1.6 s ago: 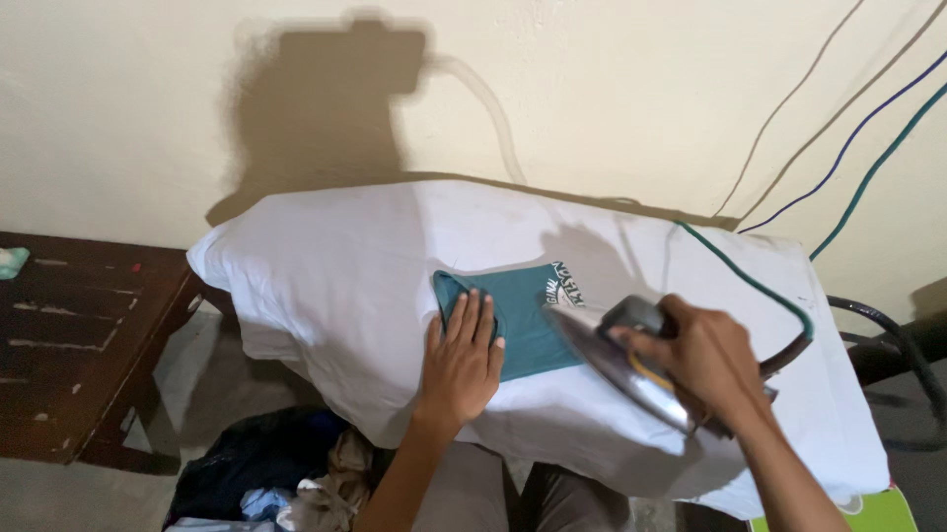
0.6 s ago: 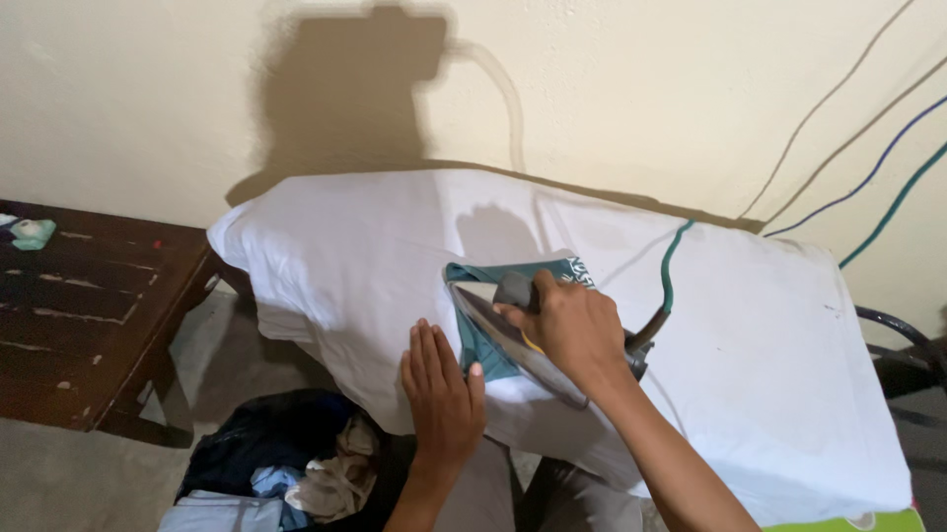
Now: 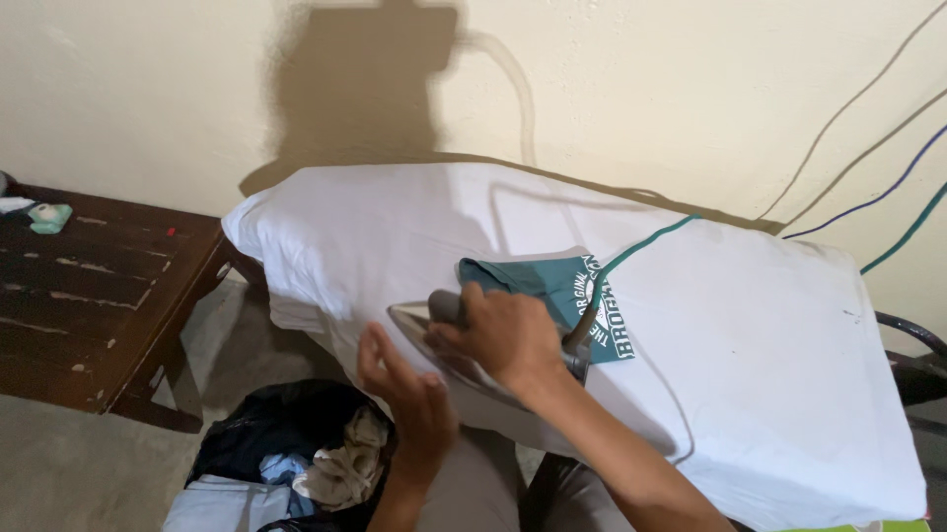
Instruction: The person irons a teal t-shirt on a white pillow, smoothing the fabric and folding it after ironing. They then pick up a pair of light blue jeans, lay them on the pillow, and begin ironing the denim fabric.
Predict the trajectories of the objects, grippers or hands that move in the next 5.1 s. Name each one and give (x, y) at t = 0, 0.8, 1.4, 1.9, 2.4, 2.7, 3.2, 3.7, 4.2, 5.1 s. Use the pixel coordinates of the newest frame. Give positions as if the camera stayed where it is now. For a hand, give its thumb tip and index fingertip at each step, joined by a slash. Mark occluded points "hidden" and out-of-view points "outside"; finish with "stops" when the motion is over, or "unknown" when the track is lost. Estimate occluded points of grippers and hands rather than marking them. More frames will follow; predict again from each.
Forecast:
grey electric iron: (488, 347) (655, 327) (714, 311) outside stops
folded teal printed t-shirt: (547, 303) (547, 303) (547, 303) (547, 303) (589, 323) (805, 332) (817, 287) (742, 287) outside outside
left hand: (429, 375)/(375, 326) (551, 335)/(506, 294) (554, 338)/(532, 294) (584, 349)/(555, 296) (592, 376)/(553, 284) (553, 341)/(591, 279) (639, 340)/(637, 295) (647, 411)/(625, 355) (692, 468)/(664, 399) (565, 323)/(550, 272)
right hand: (430, 331)/(483, 316) (548, 277)/(591, 267) (618, 249)/(652, 252) (650, 299)/(695, 265) (590, 296)/(579, 296) (672, 284)/(653, 268) (752, 267)/(760, 256) (641, 249)/(644, 242) (599, 285)/(592, 287) (780, 346)/(788, 318)

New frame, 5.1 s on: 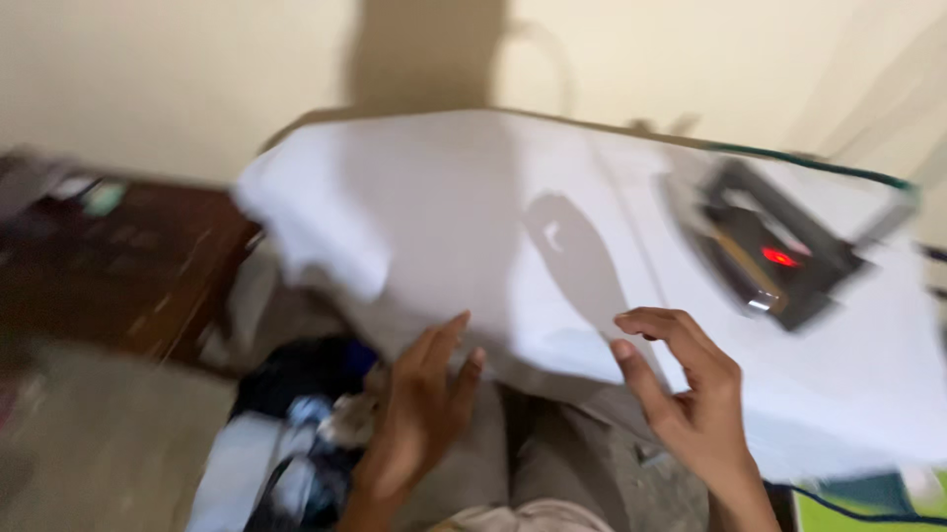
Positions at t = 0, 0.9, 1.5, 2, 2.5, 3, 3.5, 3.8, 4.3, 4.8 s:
grey electric iron: (767, 248) (767, 248) (767, 248) (767, 248) (767, 248) (767, 248) (767, 248) (665, 329) (753, 353) (753, 353)
light blue jeans: (237, 473) (418, 299) (417, 324) (371, 296) (463, 289) (464, 229) (493, 344) (483, 352) (493, 357) (605, 254)
left hand: (476, 350)/(463, 313) (399, 309)/(337, 316) (383, 329)/(358, 331) (293, 326)/(282, 320) (380, 290)/(392, 273) (437, 311)/(395, 278) (419, 391)/(442, 348) (395, 350)/(350, 328) (410, 321)/(376, 314) (511, 101)/(511, 102)
right hand: (624, 343)/(626, 322) (542, 329)/(543, 314) (532, 331)/(535, 324) (477, 336)/(471, 323) (526, 266)/(525, 255) (528, 119)/(511, 133) (651, 271)/(667, 256) (656, 294)/(666, 287) (637, 378)/(648, 325) (583, 339)/(630, 310)

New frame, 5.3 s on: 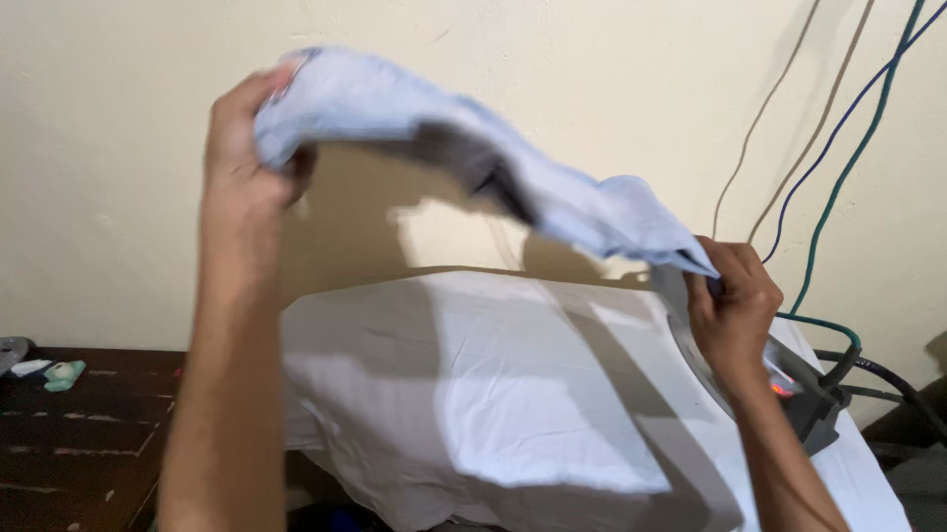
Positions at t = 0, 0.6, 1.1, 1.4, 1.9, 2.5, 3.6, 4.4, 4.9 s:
grey electric iron: (777, 381) (777, 381) (777, 381) (762, 370) (766, 370) (630, 371) (556, 367) (477, 346) (524, 380)
light blue jeans: (496, 163) (493, 378) (481, 364) stops
left hand: (279, 76)/(296, 73) (310, 324)/(291, 314) (444, 358)/(423, 326) (545, 424)/(543, 355) (661, 426)/(666, 401) (577, 454)/(567, 446) (425, 320)/(405, 312) (336, 293)/(273, 307) (395, 416)/(379, 387)
right hand: (694, 272)/(693, 247) (648, 454)/(650, 418) (701, 454)/(681, 426) (739, 349)/(763, 323) (728, 306)/(766, 309) (585, 355)/(609, 325) (504, 342)/(541, 333) (422, 323)/(458, 309) (480, 369)/(521, 347)

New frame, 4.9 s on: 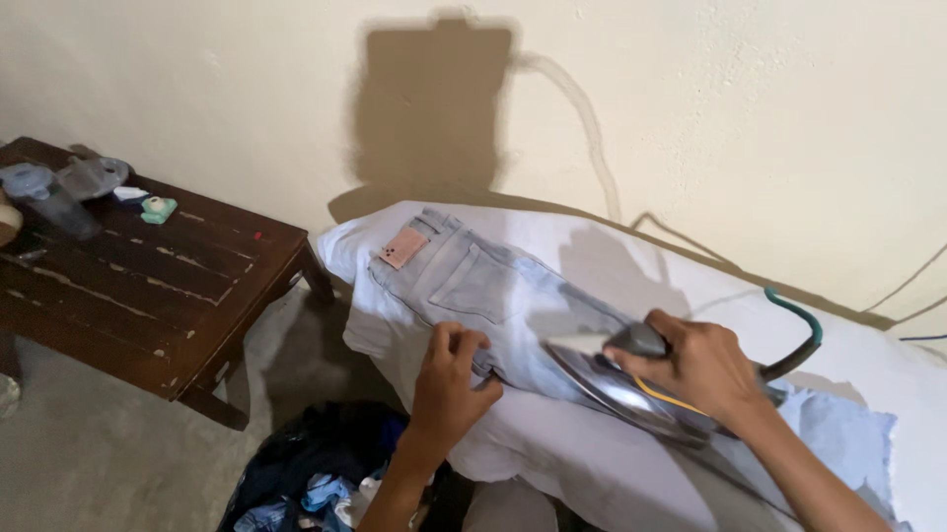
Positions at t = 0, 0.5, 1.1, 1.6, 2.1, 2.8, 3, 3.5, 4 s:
grey electric iron: (651, 381) (531, 314) (601, 369) (637, 355) (591, 303) (749, 403) (750, 397) (684, 346) (828, 393)
left hand: (494, 379)/(483, 342) (478, 373)/(476, 362) (471, 369)/(466, 365) (529, 331)/(498, 296) (526, 333)/(499, 293) (630, 344)/(599, 303) (650, 363)/(602, 309) (669, 392)/(591, 306) (654, 379)/(606, 306)
right hand: (611, 359)/(663, 345) (481, 293)/(524, 285) (549, 364)/(585, 320) (581, 317)/(630, 305) (541, 270)/(587, 262) (694, 365)/(750, 359) (699, 364)/(753, 357) (639, 309)/(685, 302) (771, 357)/(827, 349)

